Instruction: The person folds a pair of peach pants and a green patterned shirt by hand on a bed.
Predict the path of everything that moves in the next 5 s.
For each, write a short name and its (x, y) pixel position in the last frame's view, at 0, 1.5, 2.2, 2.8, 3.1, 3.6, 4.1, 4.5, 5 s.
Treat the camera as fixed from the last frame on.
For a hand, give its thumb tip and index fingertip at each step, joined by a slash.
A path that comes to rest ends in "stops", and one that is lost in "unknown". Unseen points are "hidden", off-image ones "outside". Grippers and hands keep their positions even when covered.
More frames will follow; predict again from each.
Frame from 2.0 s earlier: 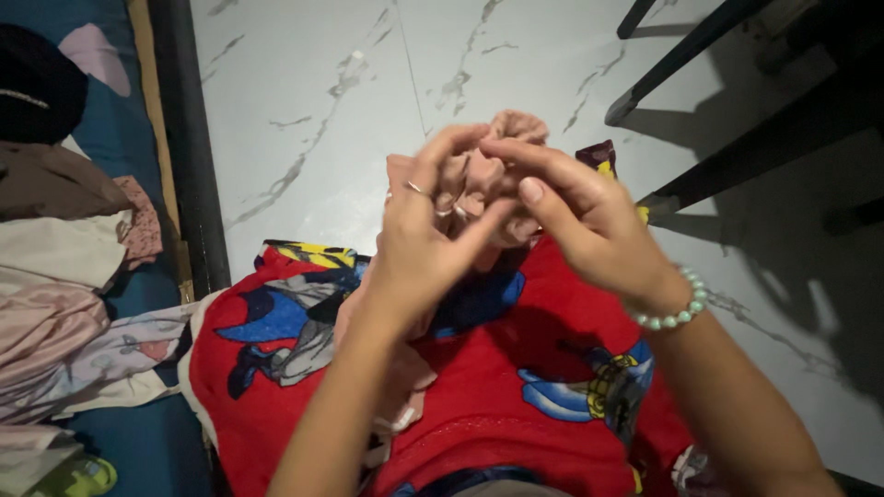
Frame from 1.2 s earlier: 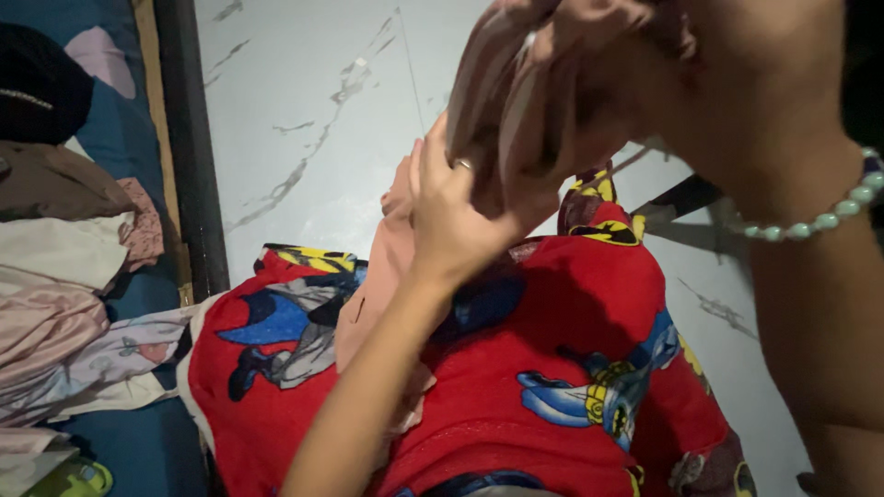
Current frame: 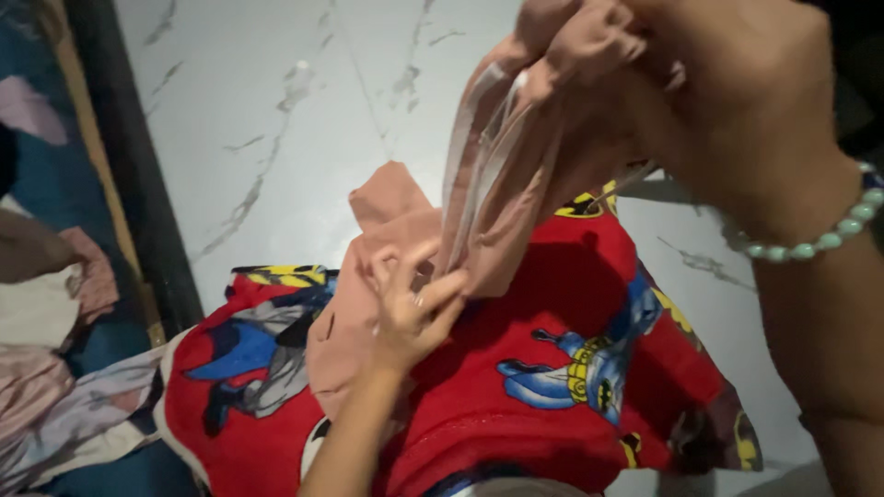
peach pants with white stripes: (477, 228) (528, 275) (490, 230) (443, 306) (428, 314) (384, 329) (394, 239) (374, 260) (400, 280)
left hand: (457, 290)/(460, 272) (449, 272)/(450, 272) (370, 258)/(360, 245) (303, 360)/(278, 324) (285, 435)/(274, 384) (89, 386)/(74, 377) (73, 155)/(65, 154) (98, 152)/(124, 153) (226, 328)/(231, 299)
right hand: (614, 70)/(627, 31) (725, 259)/(761, 192) (627, 238)/(601, 219) (582, 293)/(563, 281) (553, 328)/(530, 298) (592, 251)/(595, 238) (452, 330)/(445, 309) (500, 298)/(487, 305) (424, 347)/(415, 324)

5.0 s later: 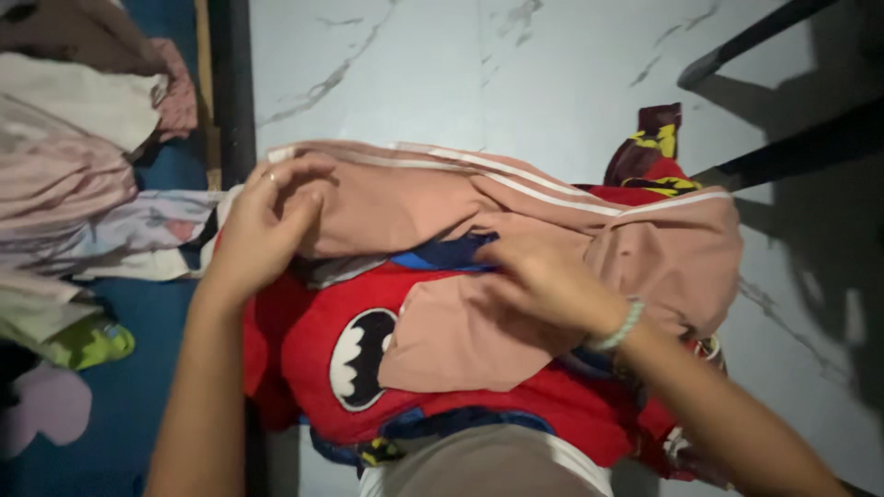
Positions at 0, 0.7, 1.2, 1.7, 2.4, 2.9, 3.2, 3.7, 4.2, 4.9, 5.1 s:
peach pants with white stripes: (490, 214) (515, 229) (508, 236) (483, 237) (447, 264) (479, 239) (499, 232) (497, 232) (491, 249) (448, 294) (448, 289)
left hand: (313, 197)/(323, 171) (400, 290)/(411, 297) (397, 288)/(402, 272) (312, 310)/(308, 313) (234, 319)/(218, 266) (263, 272)/(236, 244) (281, 279)/(251, 269) (253, 243)/(226, 239) (295, 253)/(254, 238) (182, 275)/(187, 265) (178, 273)/(188, 265)
right hand: (486, 287)/(482, 263) (417, 283)/(407, 271) (379, 276)/(370, 264) (365, 275)/(366, 254) (553, 252)/(551, 229) (623, 214)/(646, 187) (592, 329)/(615, 295) (651, 334)/(644, 309) (644, 343)/(665, 320) (673, 313)/(673, 288) (648, 241)/(655, 212)

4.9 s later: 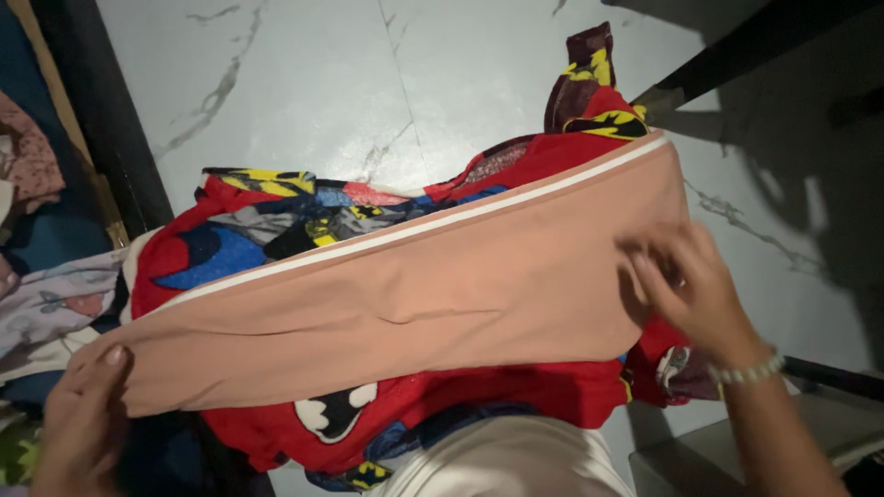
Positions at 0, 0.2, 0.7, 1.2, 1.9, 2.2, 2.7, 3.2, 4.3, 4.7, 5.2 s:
peach pants with white stripes: (414, 290) (405, 297) (421, 297) (423, 297) (423, 296) (400, 294) (386, 290) (368, 306) (487, 278) stops
left hand: (117, 355)/(121, 341) (111, 355)/(121, 341) (158, 401)/(126, 387) (176, 347)/(154, 338) (114, 332)/(162, 318) (90, 329)/(112, 320) (42, 370)/(27, 371) outside (277, 340)/(232, 328) (327, 408)/(215, 351) (267, 395)/(246, 379)
right hand: (635, 267)/(630, 241) (596, 199)/(596, 168) (469, 231)/(461, 205) (408, 247)/(392, 226) (480, 323)/(452, 282) (446, 356)/(408, 324) (307, 370)/(251, 364) (287, 386)/(226, 386) (378, 306)/(370, 242) (328, 276)/(329, 272) (273, 302)/(251, 288)

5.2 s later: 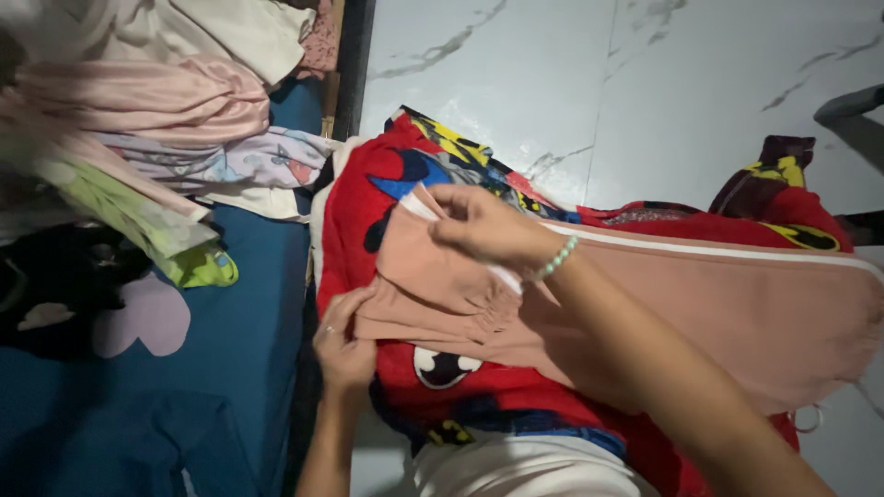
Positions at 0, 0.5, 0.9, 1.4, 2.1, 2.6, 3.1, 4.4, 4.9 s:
peach pants with white stripes: (628, 304) (625, 304) (624, 302) (625, 301) (628, 311) (612, 312) (521, 306) (533, 289) (494, 267)
left hand: (368, 312)/(365, 289) (354, 323)/(345, 295) (368, 311)/(355, 294) (376, 335)/(366, 329) (383, 349)/(392, 326) (429, 262)/(410, 248) (256, 251)/(258, 231) (406, 255)/(362, 229) (421, 265)/(360, 189)
right hand: (430, 235)/(412, 215) (405, 221)/(410, 194) (403, 206)/(410, 192) (396, 197)/(406, 185) (469, 248)/(467, 231) (586, 277)/(584, 248) (452, 322)/(448, 250) (666, 305)/(704, 284) (652, 235)/(665, 213)

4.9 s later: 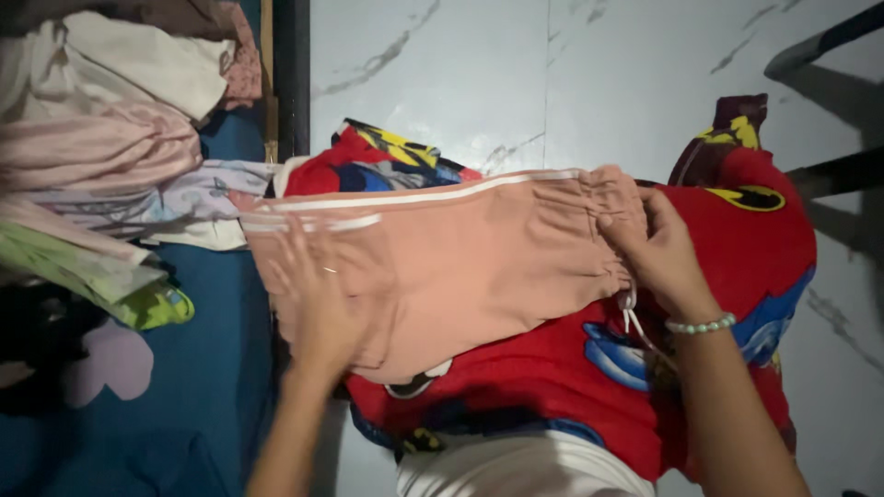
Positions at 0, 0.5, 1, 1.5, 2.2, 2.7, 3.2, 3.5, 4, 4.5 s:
peach pants with white stripes: (449, 269) (458, 259) (442, 284) (335, 286) (379, 217) outside outside (625, 9) stops
light green patterned shirt: (83, 269) (83, 269) (83, 269) (83, 269) (83, 269) (83, 269) (83, 269) (83, 269) (83, 269) outside
left hand: (377, 276)/(300, 208) (410, 283)/(366, 228) (456, 278)/(435, 238) (288, 276)/(293, 257) (380, 226)/(376, 181) outside (604, 55)/(583, 63) (606, 85)/(600, 93) (266, 94)/(246, 76) outside
right hand: (603, 218)/(615, 195) (619, 228)/(631, 202) (631, 230)/(643, 198) (314, 342)/(312, 257) (544, 215)/(529, 195) (578, 211)/(577, 191) (585, 225)/(579, 211) (584, 214)/(582, 201) (610, 215)/(610, 203) (571, 218)/(570, 205)

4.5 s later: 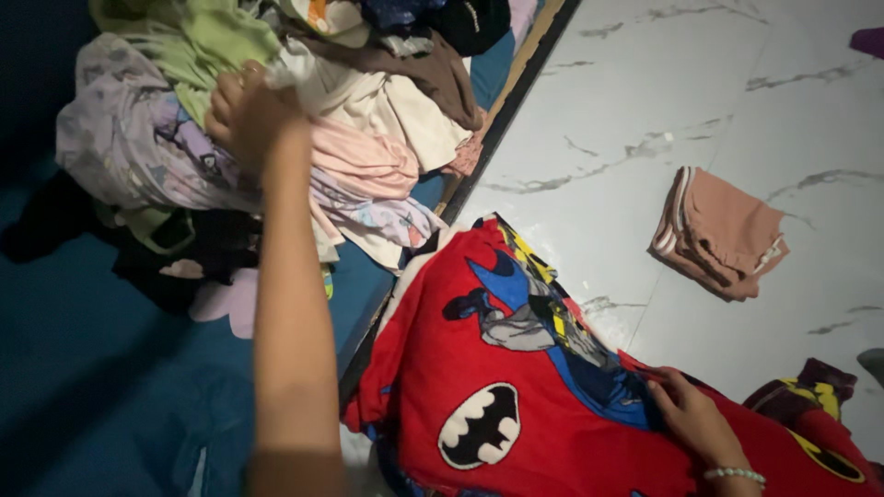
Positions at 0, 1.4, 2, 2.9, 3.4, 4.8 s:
light green patterned shirt: (221, 69) (771, 374) (623, 368) (668, 355) (664, 367) (584, 353)
left hand: (289, 87)/(259, 66) (531, 189)/(557, 166) (630, 419)/(639, 362) (708, 308)/(701, 299) (676, 324)/(684, 308) (626, 398)/(636, 368)
right hand: (654, 386)/(655, 374) outside (846, 440)/(817, 422) (772, 375)/(756, 362) (740, 385)/(737, 371) (685, 395)/(673, 373)

